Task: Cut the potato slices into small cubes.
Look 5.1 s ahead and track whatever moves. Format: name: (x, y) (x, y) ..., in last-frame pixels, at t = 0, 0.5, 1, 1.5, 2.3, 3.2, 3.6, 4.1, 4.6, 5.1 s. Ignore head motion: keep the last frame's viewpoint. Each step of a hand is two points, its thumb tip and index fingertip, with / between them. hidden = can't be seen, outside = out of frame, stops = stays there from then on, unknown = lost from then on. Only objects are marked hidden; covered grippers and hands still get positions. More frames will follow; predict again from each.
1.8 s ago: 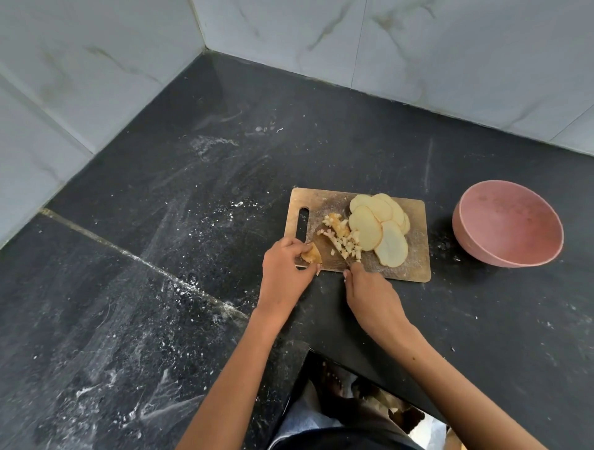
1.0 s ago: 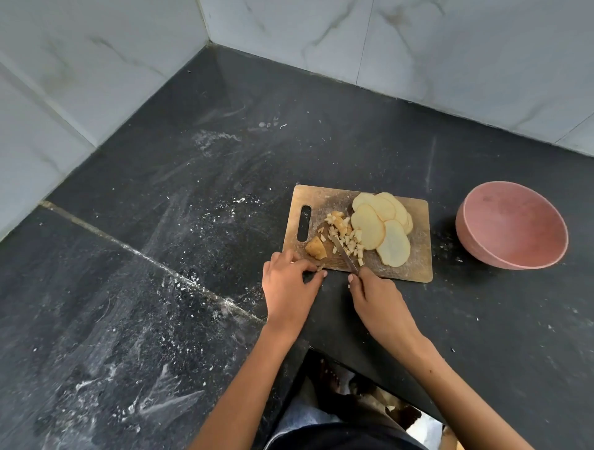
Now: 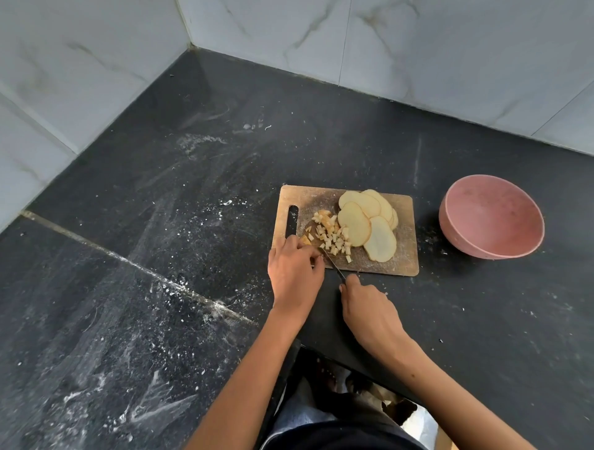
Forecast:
small kitchen knife: (336, 269) (343, 262) (317, 250) (311, 246) (323, 261) (332, 249) (336, 242) (334, 248) (331, 246) (340, 253)
left hand: (316, 258)/(316, 260) (312, 256)/(309, 249) (308, 256)/(303, 246) (307, 258)/(304, 246) (309, 255)/(305, 246) (307, 255)/(302, 247) (315, 250)/(302, 242) (314, 246)/(312, 243) (321, 242)/(317, 242) (321, 243)/(321, 244)
right hand: (342, 284)/(350, 294) (346, 273)/(354, 290) (318, 262)/(326, 273) (322, 261)/(326, 249) (328, 271)/(336, 278) (334, 258)/(342, 268) (338, 254)/(345, 267) (339, 259)/(347, 269) (344, 262)/(346, 258) (355, 270)/(355, 270)

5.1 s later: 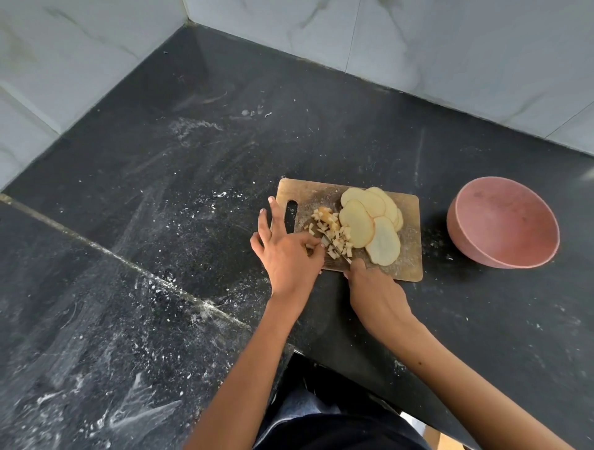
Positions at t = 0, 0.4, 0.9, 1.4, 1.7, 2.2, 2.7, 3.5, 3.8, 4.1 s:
small kitchen knife: (340, 254) (343, 256) (342, 253) (337, 250) (346, 264) (344, 256) (349, 264) (348, 250) (347, 260) (337, 266)
left hand: (320, 242)/(320, 243) (326, 240)/(322, 243) (325, 242)/(324, 241) (323, 243)/(321, 243) (324, 242)/(322, 243) (321, 244)/(320, 243) (322, 244)/(320, 242) (318, 240)/(317, 233) (305, 237)/(304, 230) (314, 242)/(309, 239)
right hand: (355, 273)/(355, 272) (353, 272)/(358, 274) (345, 265)/(348, 280) (343, 261)/(351, 270) (354, 276)/(360, 280) (347, 266)/(354, 280) (356, 275)/(361, 281) (352, 261)/(357, 272) (347, 269)/(353, 281) (342, 275)/(346, 287)

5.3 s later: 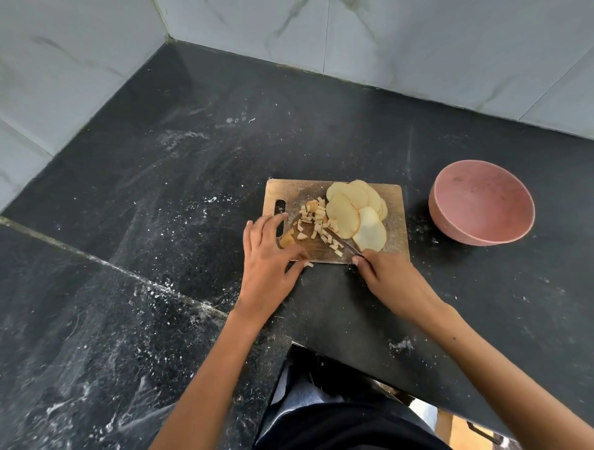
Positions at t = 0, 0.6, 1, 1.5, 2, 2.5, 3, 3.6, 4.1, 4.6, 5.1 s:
small kitchen knife: (348, 245) (343, 254) (339, 252) (340, 251) (324, 245) (312, 242) (322, 246) (303, 242) (311, 245) (311, 242) (301, 241)
left hand: (306, 260)/(302, 257) (313, 273)/(300, 270) (309, 268)/(299, 269) (312, 272)/(301, 271) (300, 235)/(296, 234) (296, 235)/(298, 242) (293, 241)/(287, 229) (291, 252)/(287, 238) (292, 252)/(287, 241) (299, 246)/(294, 240) (296, 247)/(292, 240)
right hand: (354, 255)/(366, 276) (348, 264)/(359, 285) (345, 263)/(355, 285) (346, 262)/(357, 284) (329, 255)/(339, 273) (322, 255)/(326, 261) (325, 255)/(332, 267) (307, 250)/(314, 263) (317, 254)/(323, 263) (313, 249)/(322, 269) (305, 251)/(313, 260)

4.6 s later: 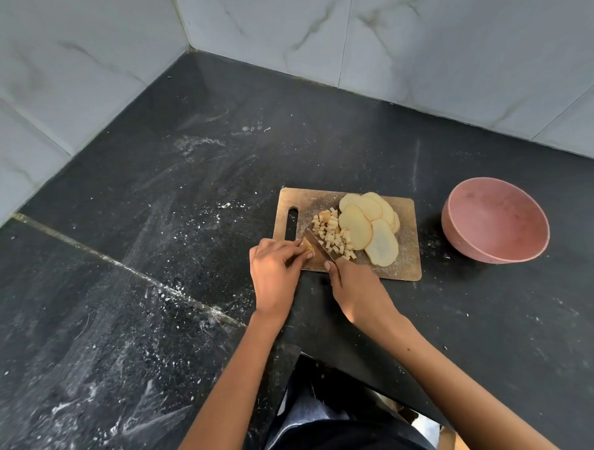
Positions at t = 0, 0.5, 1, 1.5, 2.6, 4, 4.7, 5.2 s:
small kitchen knife: (324, 252) (313, 250) (314, 249) (314, 250) (329, 252) (345, 275) (348, 270) (341, 279)
left hand: (311, 255)/(306, 249) (308, 256)/(304, 249) (308, 254)/(306, 249) (307, 253)/(305, 251) (307, 255)/(304, 250) (323, 261)/(318, 257) (321, 263)/(318, 260) (319, 267)/(314, 266)
right hand: (326, 260)/(334, 280) (318, 260)/(324, 270) (323, 262)/(327, 265) (318, 267)/(325, 266) (328, 262)/(336, 280) (347, 285)/(356, 305) (351, 281)/(359, 292) (347, 292)/(356, 302)

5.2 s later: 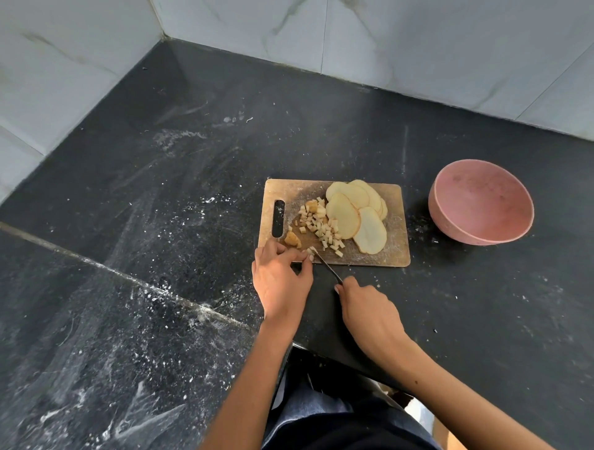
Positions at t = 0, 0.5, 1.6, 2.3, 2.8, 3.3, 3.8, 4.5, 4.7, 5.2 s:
small kitchen knife: (330, 269) (328, 265) (324, 265) (343, 257) (309, 242) (314, 248) (315, 260) (311, 251) stops
left hand: (308, 258)/(303, 257) (306, 258)/(303, 257) (305, 254)/(301, 257) (313, 245)/(308, 238) (297, 249)/(284, 239) (296, 249)/(283, 232) (294, 247)/(288, 236) (296, 248)/(291, 238) (294, 247)/(291, 240) (290, 248)/(287, 242)
right hand: (337, 281)/(346, 291) (334, 276)/(344, 286) (331, 277)/(341, 286) (349, 271)/(359, 290) (315, 245)/(324, 256) (318, 257)/(328, 279) (320, 272)/(329, 290) (314, 259)/(323, 275) (313, 259)/(321, 271) (317, 265)/(325, 276)

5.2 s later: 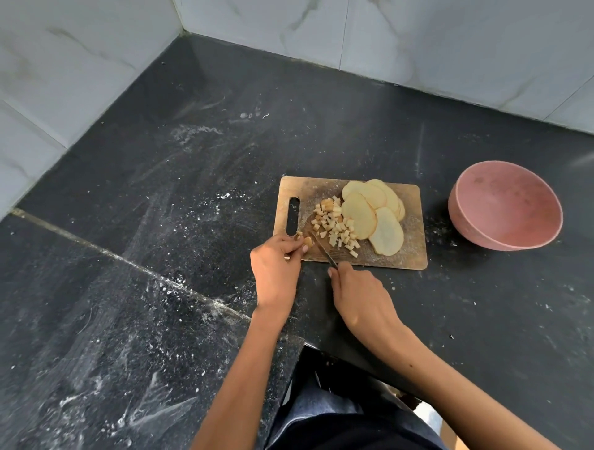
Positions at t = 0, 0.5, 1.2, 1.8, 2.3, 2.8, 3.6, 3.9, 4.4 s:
small kitchen knife: (327, 254) (318, 249) (335, 257) (322, 264) (333, 261) (322, 257) (321, 268) (325, 264) (365, 229)
left hand: (305, 247)/(302, 240) (303, 248)/(301, 240) (301, 248)/(301, 238) (302, 246)/(301, 238) (304, 245)/(304, 239) (302, 238)/(302, 244) (305, 243)/(300, 245) (303, 243)/(301, 245) (312, 246)/(304, 229)
right hand: (331, 265)/(339, 276) (324, 261)/(331, 268) (339, 265)/(345, 275) (329, 276)/(337, 285) (337, 272)/(341, 291) (323, 267)/(328, 288) (331, 286)/(331, 288) (333, 280)/(336, 286) (354, 252)/(369, 261)

